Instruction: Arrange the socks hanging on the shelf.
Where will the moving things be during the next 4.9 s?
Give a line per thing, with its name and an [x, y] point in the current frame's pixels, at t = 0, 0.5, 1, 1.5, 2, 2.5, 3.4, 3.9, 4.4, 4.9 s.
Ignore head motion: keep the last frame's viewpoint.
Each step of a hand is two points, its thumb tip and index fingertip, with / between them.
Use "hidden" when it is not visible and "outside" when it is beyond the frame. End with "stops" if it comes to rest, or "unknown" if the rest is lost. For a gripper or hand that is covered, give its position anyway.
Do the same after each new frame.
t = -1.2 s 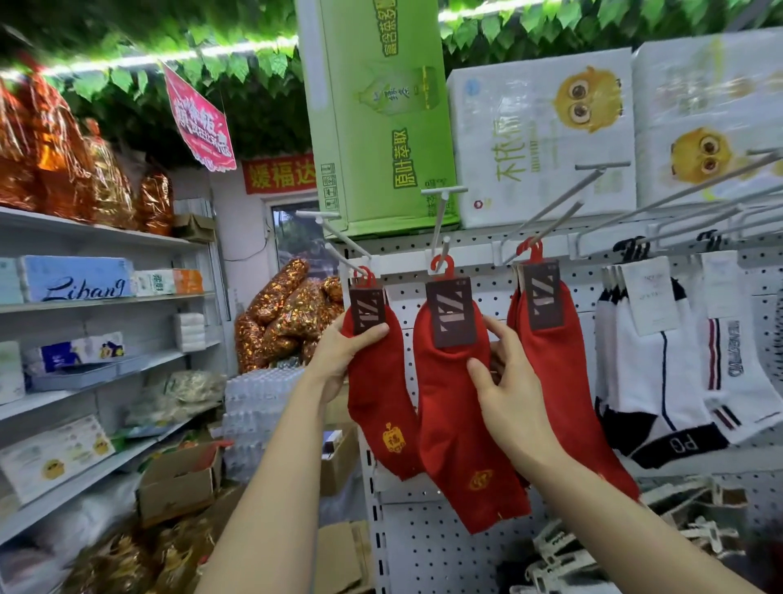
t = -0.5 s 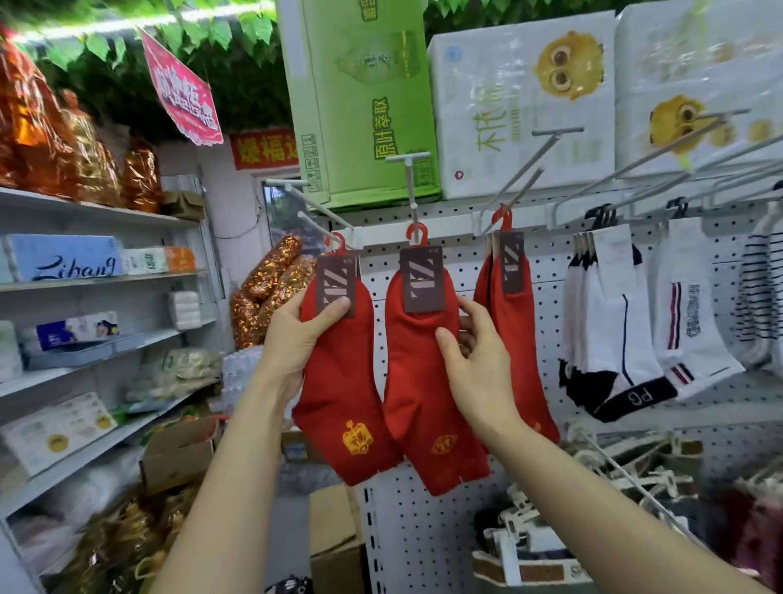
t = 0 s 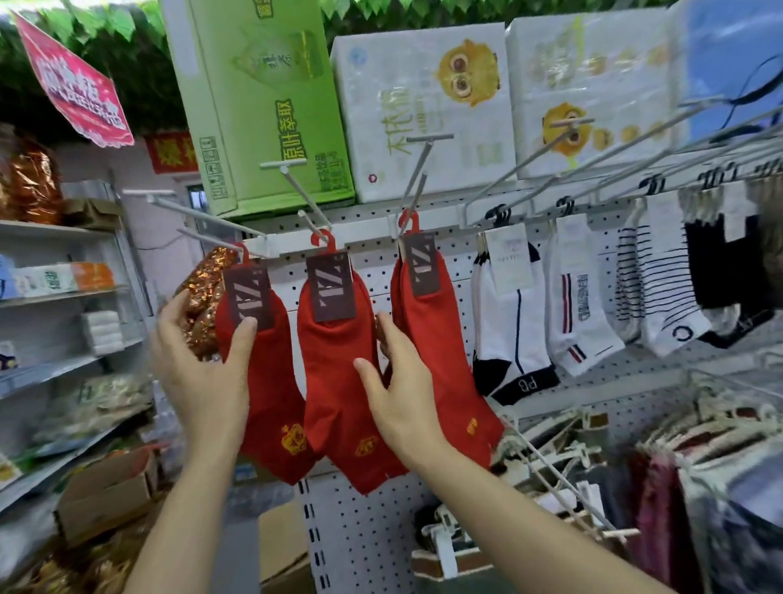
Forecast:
red socks with brown ZL tag: [263, 374] [290, 378] hidden hidden hidden hidden hidden hidden hidden hidden
left hand: [251, 319]/[192, 296] [477, 369]/[459, 341] [768, 360]/[743, 332] outside outside/[756, 214] outside outside outside outside outside
right hand: [361, 354]/[381, 310] [528, 371]/[523, 340] outside outside outside outside outside outside outside outside

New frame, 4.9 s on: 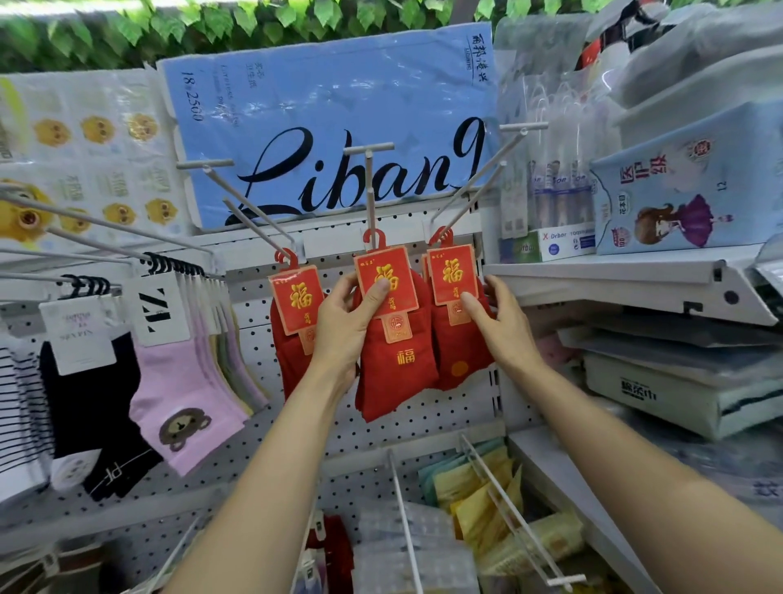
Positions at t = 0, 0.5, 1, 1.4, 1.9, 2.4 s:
bunch of red socks with red and gold tag: [298, 333] [298, 333] [304, 347] [315, 353] [295, 353] [301, 351]
bunch of red socks with red and gold tag: [458, 316] [459, 317] [463, 320] [477, 322] [473, 322] [469, 322]
left hand: [387, 282]/[379, 270] [385, 283]/[362, 266] [312, 312]/[267, 301] [314, 303]/[299, 296] [297, 303]/[284, 293] [319, 326]/[263, 280]
right hand: [462, 289]/[484, 270] [445, 282]/[458, 271] [445, 292]/[446, 276] [459, 286]/[458, 272] [465, 285]/[464, 267] [483, 288]/[509, 255]

